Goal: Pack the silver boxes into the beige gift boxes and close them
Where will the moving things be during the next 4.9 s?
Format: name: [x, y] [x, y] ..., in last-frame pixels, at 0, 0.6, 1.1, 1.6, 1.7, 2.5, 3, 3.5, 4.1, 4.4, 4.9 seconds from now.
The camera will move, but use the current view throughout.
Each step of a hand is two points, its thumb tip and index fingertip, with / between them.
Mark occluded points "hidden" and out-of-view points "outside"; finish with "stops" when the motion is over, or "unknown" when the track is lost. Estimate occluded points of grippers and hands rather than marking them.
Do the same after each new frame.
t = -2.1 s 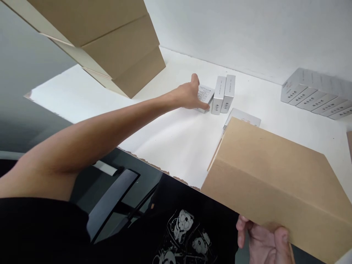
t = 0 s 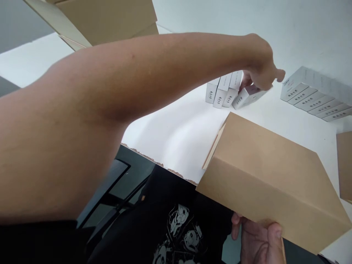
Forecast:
beige gift box with black lining: [269, 180] [270, 180] [269, 185] [276, 145] stops
small silver box: [212, 91] [212, 91] [212, 91] [184, 94] [180, 98] [142, 84] [138, 228] [123, 258] [162, 209] [162, 207] [158, 212]
small silver box: [222, 93] [222, 93] [222, 93] [190, 98] [185, 101] [140, 97] [139, 241] outside [173, 223] [174, 221] [172, 225]
small silver box: [232, 92] [232, 92] [232, 92] [197, 103] [192, 105] [141, 111] outside outside [189, 239] [193, 237] [192, 241]
small silver box: [247, 95] [243, 100] [226, 104] [206, 107] [202, 108] [156, 127] hidden outside [219, 262] [222, 251] [224, 251]
left hand: [251, 90]/[276, 81] [250, 92]/[261, 63] unknown
right hand: [273, 228]/[255, 202] [274, 225]/[247, 212] [286, 237]/[251, 227] [177, 214]/[174, 211] [168, 216]/[166, 216] [159, 216]/[158, 220] outside/[196, 217] outside/[199, 223] [230, 241]/[236, 218] [234, 236]/[235, 220] [236, 234]/[234, 213]

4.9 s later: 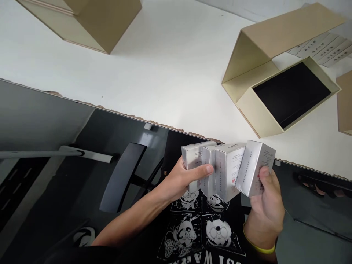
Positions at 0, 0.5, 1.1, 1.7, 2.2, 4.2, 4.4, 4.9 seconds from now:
beige gift box with black lining: [283, 88] [283, 88] [283, 88] [283, 88] [283, 88] [283, 88] [283, 88] [270, 89]
small silver box: [193, 158] [205, 148] [228, 86] [223, 93] [223, 95] hidden [137, 72] [137, 72]
small silver box: [207, 165] [221, 157] [231, 99] [222, 103] [223, 105] hidden [132, 62] [132, 62]
small silver box: [228, 170] [238, 168] [233, 112] [226, 115] [224, 115] [129, 40] stops
small silver box: [256, 169] [257, 188] [234, 128] [225, 131] [222, 130] [114, 15] stops
left hand: [216, 166]/[215, 151] [229, 202]/[210, 140] [215, 157]/[220, 72] [210, 143]/[228, 80] [214, 153]/[216, 65] [148, 9]/outside [243, 143]/[237, 96] [237, 113]/[248, 98]
right hand: [259, 165]/[252, 155] [258, 200]/[244, 164] [219, 143]/[226, 106] [216, 142]/[220, 102] [214, 141]/[211, 104] [309, 190]/[348, 166] [331, 124]/outside [327, 101]/[314, 98]

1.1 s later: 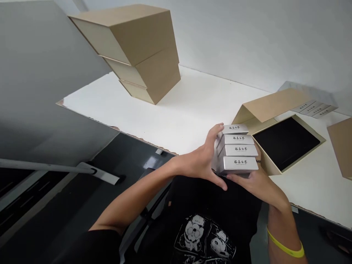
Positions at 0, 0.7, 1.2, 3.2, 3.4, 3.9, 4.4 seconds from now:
beige gift box with black lining: [282, 136] [282, 136] [282, 136] [282, 136] [282, 136] [269, 135] [259, 128]
small silver box: [235, 129] [229, 132] [230, 134] hidden [168, 113] stops
small silver box: [237, 139] [229, 142] [230, 143] hidden [167, 109] stops
small silver box: [239, 151] [232, 153] [231, 152] [172, 102] stops
small silver box: [240, 164] [233, 166] [230, 166] [169, 92] stops
left hand: [224, 190]/[229, 126] [220, 176]/[234, 130] [223, 186]/[226, 120] [194, 102]/[181, 82] [248, 180]/[241, 141] [243, 152]/[250, 142] [231, 145]/[235, 133]
right hand: [227, 177]/[234, 146] [225, 176]/[229, 143] [223, 175]/[222, 145] [321, 242]/[351, 215] [324, 170]/outside [319, 149]/[309, 143] [308, 138]/[298, 134]

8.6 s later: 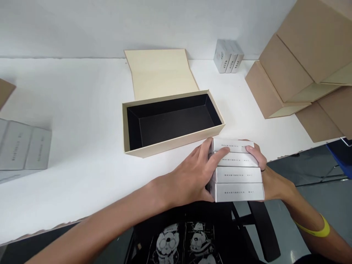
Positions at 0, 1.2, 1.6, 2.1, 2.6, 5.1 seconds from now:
small silver box: [239, 192] [26, 100] [61, 58] [52, 57] [43, 55] [43, 55]
small silver box: [238, 175] [61, 117] [94, 73] [86, 73] [80, 75] [1, 62]
small silver box: [237, 160] outside [63, 91] [54, 98] outside outside
small silver box: [233, 146] [33, 159] [81, 104] [76, 111] [37, 111] [37, 111]
left hand: [214, 196]/[227, 147] [83, 140]/[57, 105] [108, 109]/[101, 70] [127, 112]/[103, 68] [109, 99]/[65, 59] [30, 51]/outside
right hand: [238, 190]/[250, 145] [202, 218]/[198, 181] [202, 204]/[195, 182] [204, 201]/[199, 179] [204, 199]/[200, 177] [190, 205]/[189, 187]

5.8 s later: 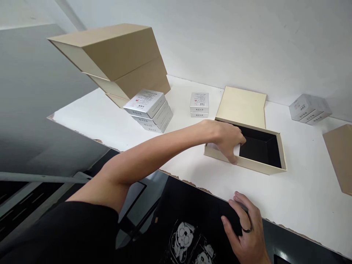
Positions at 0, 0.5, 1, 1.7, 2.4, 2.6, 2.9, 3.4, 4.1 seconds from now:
small silver box: [200, 101] [201, 101] [201, 94] [258, 151] [258, 151] [258, 151] hidden hidden hidden
small silver box: [200, 114] [200, 114] [200, 114] [200, 114] [206, 96] [264, 123] [262, 155] [264, 152] [257, 154]
left hand: [236, 165]/[238, 148] [211, 109]/[197, 94] [206, 95]/[192, 78] [273, 133]/[264, 132] [208, 87]/[195, 78] [274, 136]/[281, 111] [288, 173]/[282, 152] [229, 162]/[242, 142] [228, 162]/[242, 152]
right hand: [228, 215]/[229, 203] [227, 214]/[227, 203] [227, 214]/[226, 202] [227, 210]/[226, 201] [227, 205]/[224, 200] [227, 205]/[224, 198] [228, 207]/[225, 199] [260, 205]/[260, 197] [250, 169]/[255, 156]

